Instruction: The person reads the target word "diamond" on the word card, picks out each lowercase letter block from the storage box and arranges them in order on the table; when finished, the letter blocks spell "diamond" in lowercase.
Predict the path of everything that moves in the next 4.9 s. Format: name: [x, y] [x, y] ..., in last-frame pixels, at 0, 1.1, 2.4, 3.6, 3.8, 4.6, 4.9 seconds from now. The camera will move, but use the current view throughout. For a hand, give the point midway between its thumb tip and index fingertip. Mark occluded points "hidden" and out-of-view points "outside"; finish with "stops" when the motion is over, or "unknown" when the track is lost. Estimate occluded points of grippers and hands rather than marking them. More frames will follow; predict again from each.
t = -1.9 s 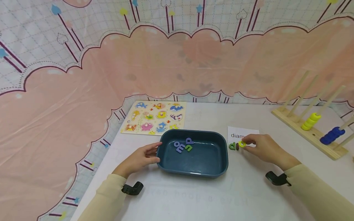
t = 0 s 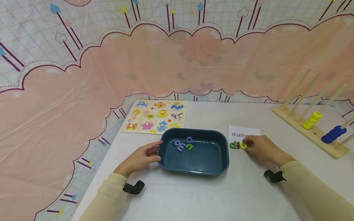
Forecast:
right hand: [239, 146] [239, 146] [223, 134] [183, 138] [180, 140] [178, 144] [177, 146]

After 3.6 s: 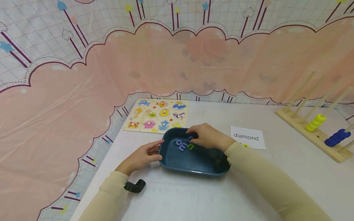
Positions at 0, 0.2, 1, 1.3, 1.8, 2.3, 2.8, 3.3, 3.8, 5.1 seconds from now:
purple letter m block: [183, 147] [183, 147] [183, 147] [183, 147] [182, 148] [183, 149] [183, 151] [182, 151] [181, 149] [216, 140]
right hand: [185, 137] [182, 139] [180, 143] [179, 145] [179, 147] [179, 148] [178, 150] [178, 150] [178, 148] [214, 140]

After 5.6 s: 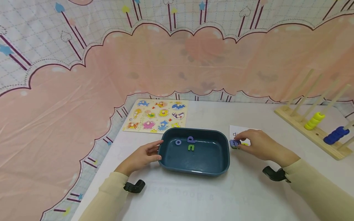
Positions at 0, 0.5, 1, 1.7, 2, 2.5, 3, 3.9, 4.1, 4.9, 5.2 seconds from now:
purple letter m block: [235, 143] [248, 145] [254, 146] [256, 147] [254, 147] [254, 146] [254, 146] hidden hidden hidden [254, 147]
right hand: [233, 144] [245, 147] [251, 147] [253, 148] [251, 148] [250, 148] [250, 148] [239, 139] [230, 138] [197, 133] [188, 135]

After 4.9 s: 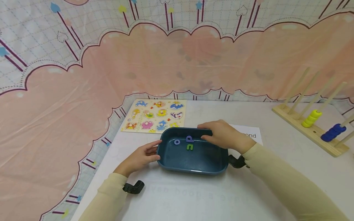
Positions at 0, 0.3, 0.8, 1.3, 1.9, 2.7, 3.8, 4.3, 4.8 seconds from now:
purple letter o block: [177, 142] [177, 142] [177, 142] [177, 142] hidden hidden [177, 144] [185, 139] [207, 136]
right hand: [196, 133] [187, 134] [177, 140] [172, 145] [171, 147] [172, 147] [172, 146] [180, 140] [203, 135]

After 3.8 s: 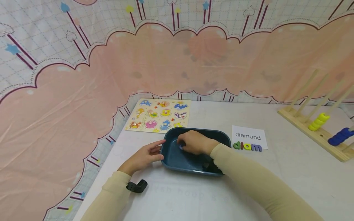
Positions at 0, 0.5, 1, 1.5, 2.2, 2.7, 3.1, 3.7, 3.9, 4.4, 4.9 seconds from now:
purple letter o block: [180, 144] [189, 140] [212, 136] [238, 140] [265, 144] [267, 146] stops
right hand: [175, 146] [184, 140] [207, 136] [233, 140] [259, 143] [261, 147] stops

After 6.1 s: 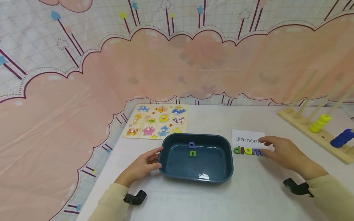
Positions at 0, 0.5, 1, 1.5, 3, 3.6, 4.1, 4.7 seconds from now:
right hand: [255, 147] [236, 143] [223, 143] [206, 147] [187, 143] [185, 150] [186, 153] [186, 154]

